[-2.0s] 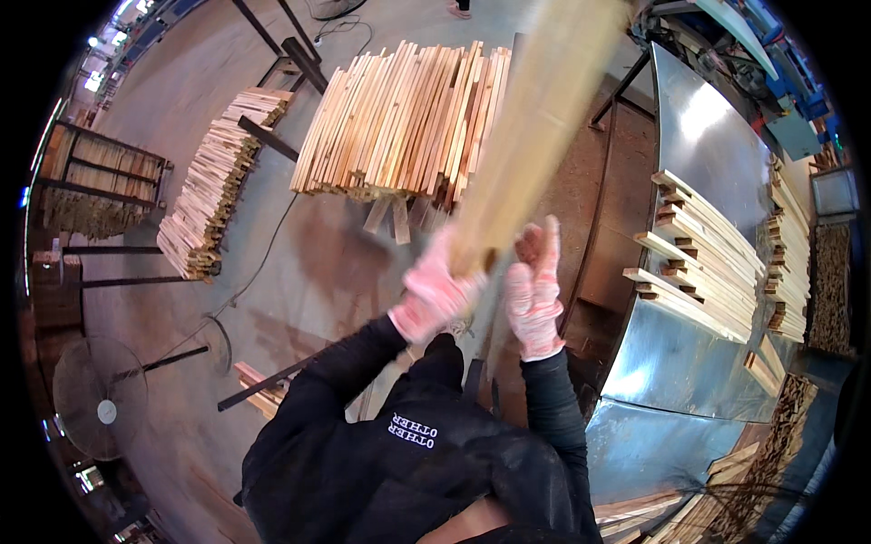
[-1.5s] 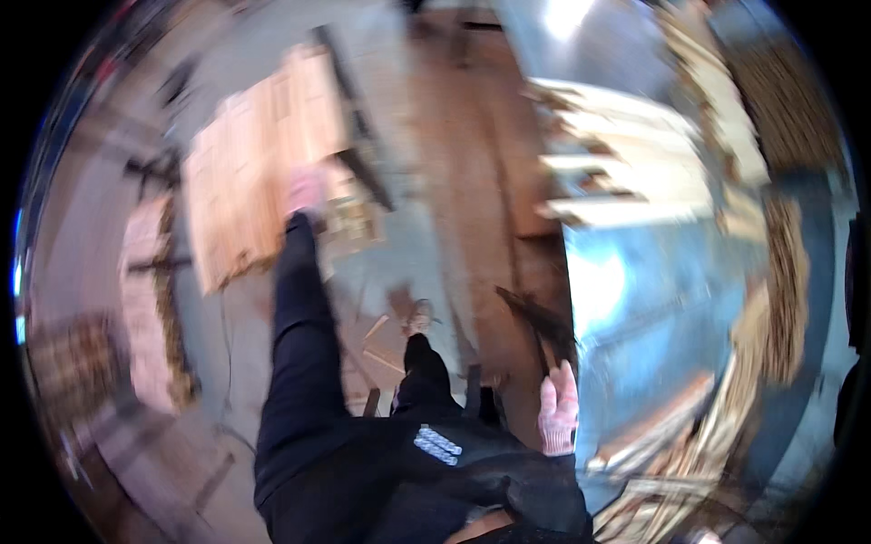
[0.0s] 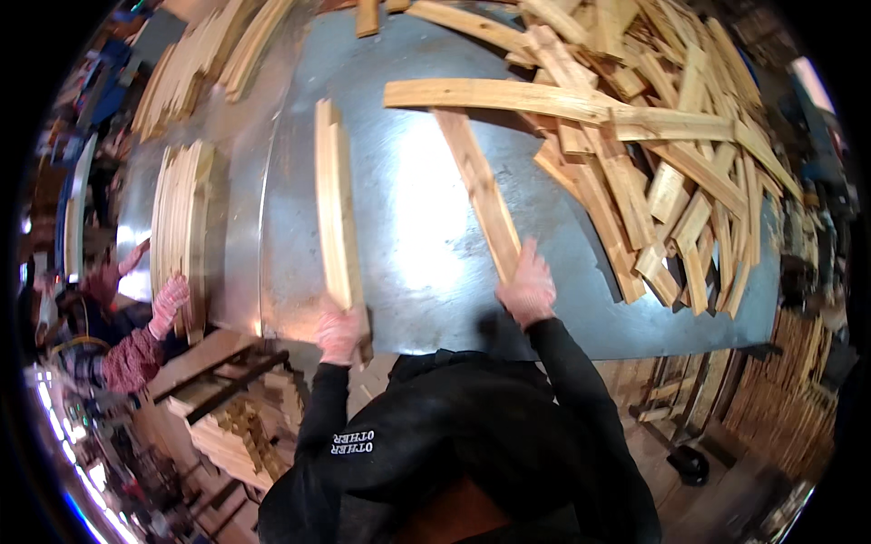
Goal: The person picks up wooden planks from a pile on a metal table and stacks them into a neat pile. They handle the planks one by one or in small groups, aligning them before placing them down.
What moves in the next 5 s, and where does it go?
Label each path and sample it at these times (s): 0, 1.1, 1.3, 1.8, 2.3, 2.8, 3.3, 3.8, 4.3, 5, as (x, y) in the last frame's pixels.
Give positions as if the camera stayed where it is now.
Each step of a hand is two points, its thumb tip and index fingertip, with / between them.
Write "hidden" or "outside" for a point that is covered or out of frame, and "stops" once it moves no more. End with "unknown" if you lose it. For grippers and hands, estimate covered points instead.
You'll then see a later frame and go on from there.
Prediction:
long pale wooden plank: hidden hidden hidden (603, 142) (338, 242) (338, 242) (338, 242) (338, 242) hidden hidden
tan wooden plank: hidden hidden hidden hidden (447, 203) (419, 211) (407, 211) (370, 210) (344, 230) hidden
yellowish wooden plank: hidden hidden hidden (635, 136) (479, 110) (474, 186) (432, 215) (373, 207) (342, 231) hidden
thin wooden plank: hidden hidden hidden hidden hidden (586, 127) (572, 149) hidden hidden hidden
grainy wooden plank: hidden hidden hidden hidden hidden hidden hidden (452, 198) (373, 215) (345, 233)
left hand: (359, 306)/(334, 297) (586, 102)/(571, 78) (576, 111)/(574, 85) (636, 253)/(628, 243) (474, 250)/(461, 245) (441, 261)/(420, 261) (447, 271)/(420, 265) (402, 289)/(367, 274) (336, 280)/(313, 279) (326, 237)/(313, 220)
right hand: (500, 286)/(525, 249) (711, 340)/(705, 344) (717, 331)/(709, 333) (753, 288)/(754, 267) (585, 138)/(578, 100) (517, 251)/(514, 239) (588, 211)/(596, 179) (466, 248)/(465, 239) (375, 281)/(387, 252) (572, 173)/(615, 115)

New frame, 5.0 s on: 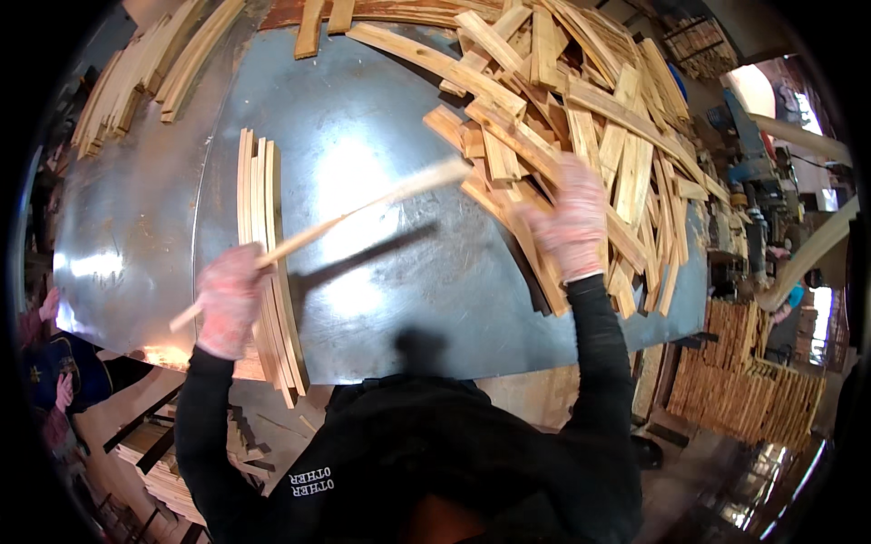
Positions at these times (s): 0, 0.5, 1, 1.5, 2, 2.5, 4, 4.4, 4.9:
long thin wooden plank: (324, 228) (206, 291) stops
reddish wooden plank: (558, 174) (516, 209) (386, 237) (411, 258) (401, 205) (402, 249) (369, 242) (381, 229) (321, 226)
wooden plank with dark knot: hidden hidden (423, 216) (401, 217) (419, 165) stops
wide tan wooden plank: hidden (601, 111) (601, 111) (600, 133) (630, 274) (449, 287) (353, 252) (397, 244) (342, 277)
wide light wooden plank: hidden hidden hidden hidden hidden (592, 156) (348, 279) (357, 275) (271, 259)
pinkish wooden plank: hidden hidden hidden hidden hidden (556, 119) (371, 170) (385, 269) (297, 259)
pair of pale wooden planks: hidden hidden hidden hidden hidden hidden (577, 191) (574, 198) (525, 175)
left hand: (272, 269)/(259, 251) (246, 277)/(221, 267) (398, 285)/(386, 282) (421, 266)/(413, 261) (405, 253)/(419, 252) (354, 303)/(405, 273) (386, 288)/(382, 287) (398, 276)/(398, 270) (344, 312)/(317, 301)
right hand: (513, 207)/(558, 153) (518, 269)/(538, 222) (406, 222)/(417, 219) (472, 112)/(479, 96) (452, 341)/(434, 304) (423, 386)/(381, 382) (422, 213)/(431, 170) (539, 202)/(596, 191) (521, 228)/(554, 182)

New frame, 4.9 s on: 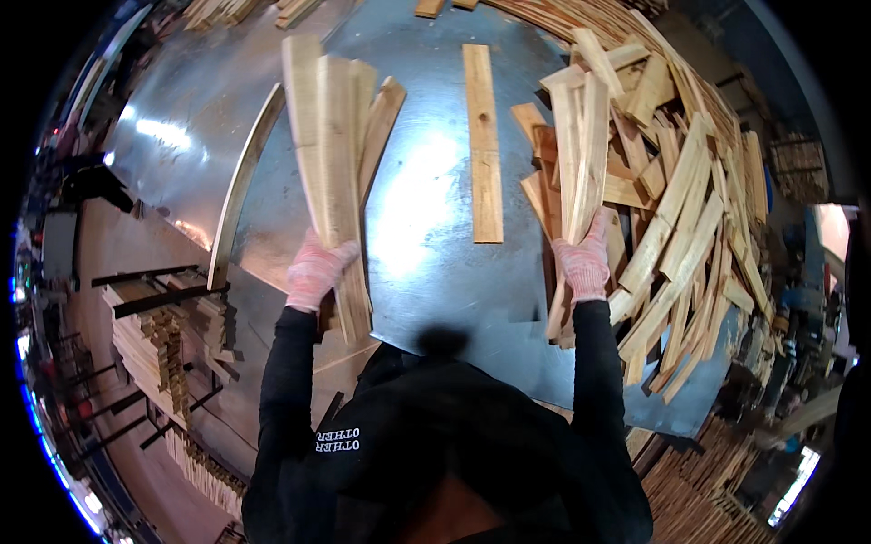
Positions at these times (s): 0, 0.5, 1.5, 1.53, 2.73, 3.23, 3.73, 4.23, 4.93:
wooden plank with dark knot: (483, 143) (488, 128) (519, 204) (517, 204) hidden hidden hidden hidden hidden
pair of pale wooden planks: (581, 190) (417, 193) (441, 199) (441, 199) hidden hidden hidden hidden hidden
light wooden plank: hidden hidden (687, 188) (685, 189) (257, 165) (250, 190) stops
yellowish wooden plank: hidden hidden hidden hidden (688, 214) (631, 228) (525, 222) (457, 230) hidden
pinkish wooden plank: hidden hidden hidden hidden hidden (685, 258) (609, 250) (479, 224) (301, 219)
pale wooden plank: hidden hidden hidden hidden hidden hidden (697, 273) (697, 273) (669, 252)
left hand: (356, 243)/(338, 225) (402, 267)/(354, 224) (517, 244)/(524, 245) (516, 245)/(520, 245) (233, 241)/(215, 217) (597, 239)/(612, 261) (511, 275)/(517, 275) (452, 277)/(430, 260) (324, 225)/(318, 193)
right hand: (559, 240)/(607, 208) (445, 190)/(490, 161) (645, 220)/(651, 215) (643, 224)/(650, 216) (651, 248)/(691, 250) (626, 297)/(645, 284) (624, 297)/(594, 277) (466, 257)/(475, 237) (410, 229)/(408, 197)

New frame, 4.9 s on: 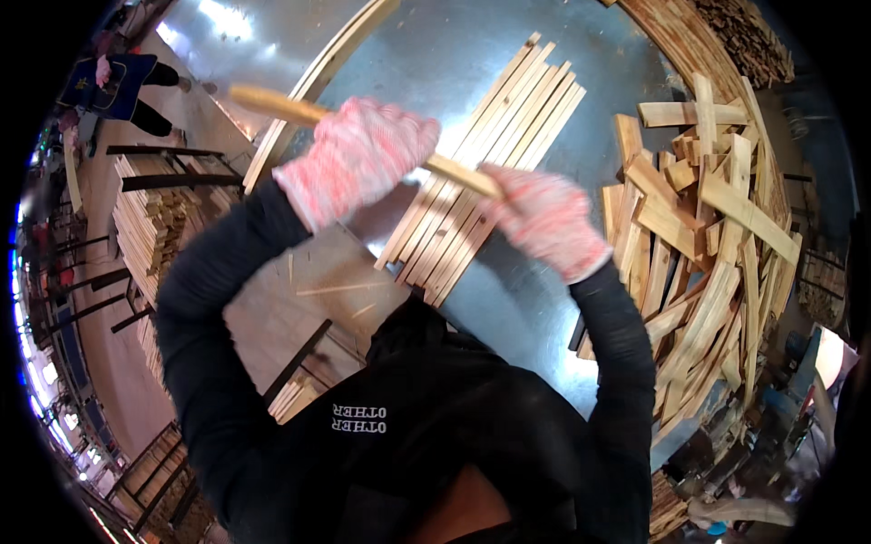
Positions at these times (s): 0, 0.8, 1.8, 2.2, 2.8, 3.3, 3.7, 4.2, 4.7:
pinkish wooden plank: (374, 139) (343, 93) hidden hidden hidden hidden hidden hidden hidden
pale wooden plank: (695, 310) (672, 270) (457, 152) (366, 81) (338, 89) (352, 94) stops
tan wooden plank: hidden hidden (587, 179) (431, 113) (351, 97) (368, 103) stops
long yellowish wooden plank: hidden hidden hidden hidden hidden (686, 289) (680, 237) (656, 272) (630, 235)
long wooden plank: hidden hidden hidden hidden hidden (753, 231) (753, 231) (724, 212) (692, 272)
left hand: (413, 157)/(418, 119) (363, 128)/(343, 89) (440, 182)/(435, 141) (339, 138)/(330, 113) (326, 145)/(311, 112) (618, 315)/(624, 279) (629, 293)/(625, 277) (611, 332)/(607, 322) (556, 293)/(558, 259)
right hand: (506, 197)/(515, 163) (641, 337)/(660, 324) (600, 256)/(607, 243) (457, 94)/(454, 95) (653, 240)/(681, 228) (684, 295)/(709, 293) (701, 286)/(728, 262) (711, 241)/(734, 201) (682, 280)/(689, 256)

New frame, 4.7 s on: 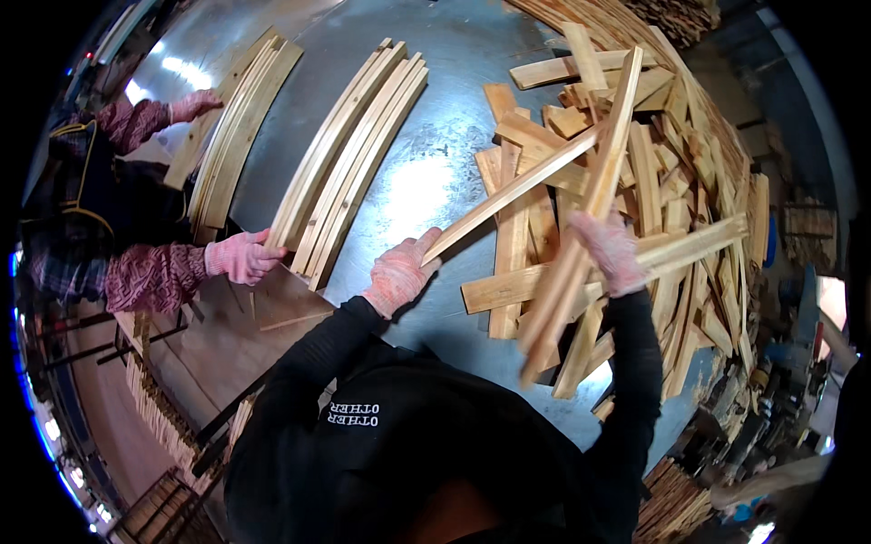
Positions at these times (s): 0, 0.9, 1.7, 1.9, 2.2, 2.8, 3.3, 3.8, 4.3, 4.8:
long yellowish wooden plank: (514, 190) (410, 149) (281, 100) (273, 102) (276, 96) (276, 96) hidden hidden hidden hidden
reddish wooden plank: hidden (661, 224) (645, 230) (631, 244) (551, 237) (508, 226) (436, 198) (408, 204) (510, 117) (467, 80)
yellow wooden plank: hidden hidden hidden hidden hidden (501, 190) (506, 155) (468, 128) (359, 116) (287, 93)
long streaked wooden plank: hidden hidden hidden hidden (648, 132) (580, 119) (596, 71) (594, 107) (529, 146) (496, 72)
left hand: (439, 266)/(436, 232) (374, 267)/(373, 237) (248, 165)/(234, 147) (240, 159)/(220, 142) (463, 224)/(479, 222) (454, 259)/(441, 244) (454, 206)/(463, 195) (444, 185)/(458, 196) (328, 145)/(371, 153) (261, 163)/(251, 151)
right hand: (567, 208)/(584, 188) (616, 247)/(654, 259) (606, 249)/(653, 261) (597, 262)/(648, 265) (555, 235)/(546, 242) (613, 173)/(634, 142) (578, 53)/(599, 52) (561, 197)/(611, 183) (515, 214)/(553, 161) (502, 172)/(539, 131)

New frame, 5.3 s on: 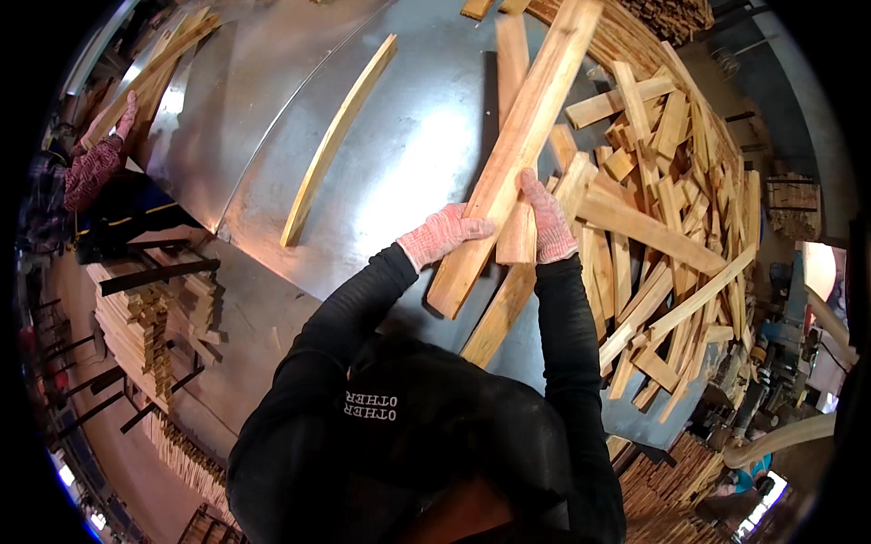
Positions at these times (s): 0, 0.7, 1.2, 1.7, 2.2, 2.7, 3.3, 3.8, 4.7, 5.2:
reddish wooden plank: (514, 143) (464, 247) (452, 252) (469, 208) (478, 181) (478, 181) (444, 180) (471, 180) (480, 186) (480, 177)
long streaked wooden plank: (517, 150) (463, 202) (450, 210) (483, 199) (427, 171) (330, 137) stops
golden wooden plank: (524, 272) (521, 249) (536, 199) (534, 192) (534, 192) (529, 189) (480, 179) (484, 172) (431, 189) (424, 190)
long tan wooden plank: hidden hidden hidden hidden (612, 93) (612, 93) (577, 41) (565, 89) (335, 137) (359, 148)
left hand: (490, 223)/(491, 214) (467, 208)/(450, 206) (440, 210)/(446, 217) (462, 243)/(450, 234) (300, 200)/(285, 198) (295, 239)/(275, 222) (456, 226)/(454, 220) (506, 204)/(483, 194) (315, 200)/(287, 165) (428, 243)/(410, 238)
right hand: (523, 181)/(503, 177) (509, 259)/(521, 253) (524, 204)/(548, 196) (471, 221)/(491, 201) (395, 218)/(416, 195) (511, 221)/(555, 196) (623, 78)/(644, 61) (596, 150)/(599, 120) (435, 283)/(463, 244) (461, 260)/(491, 231)

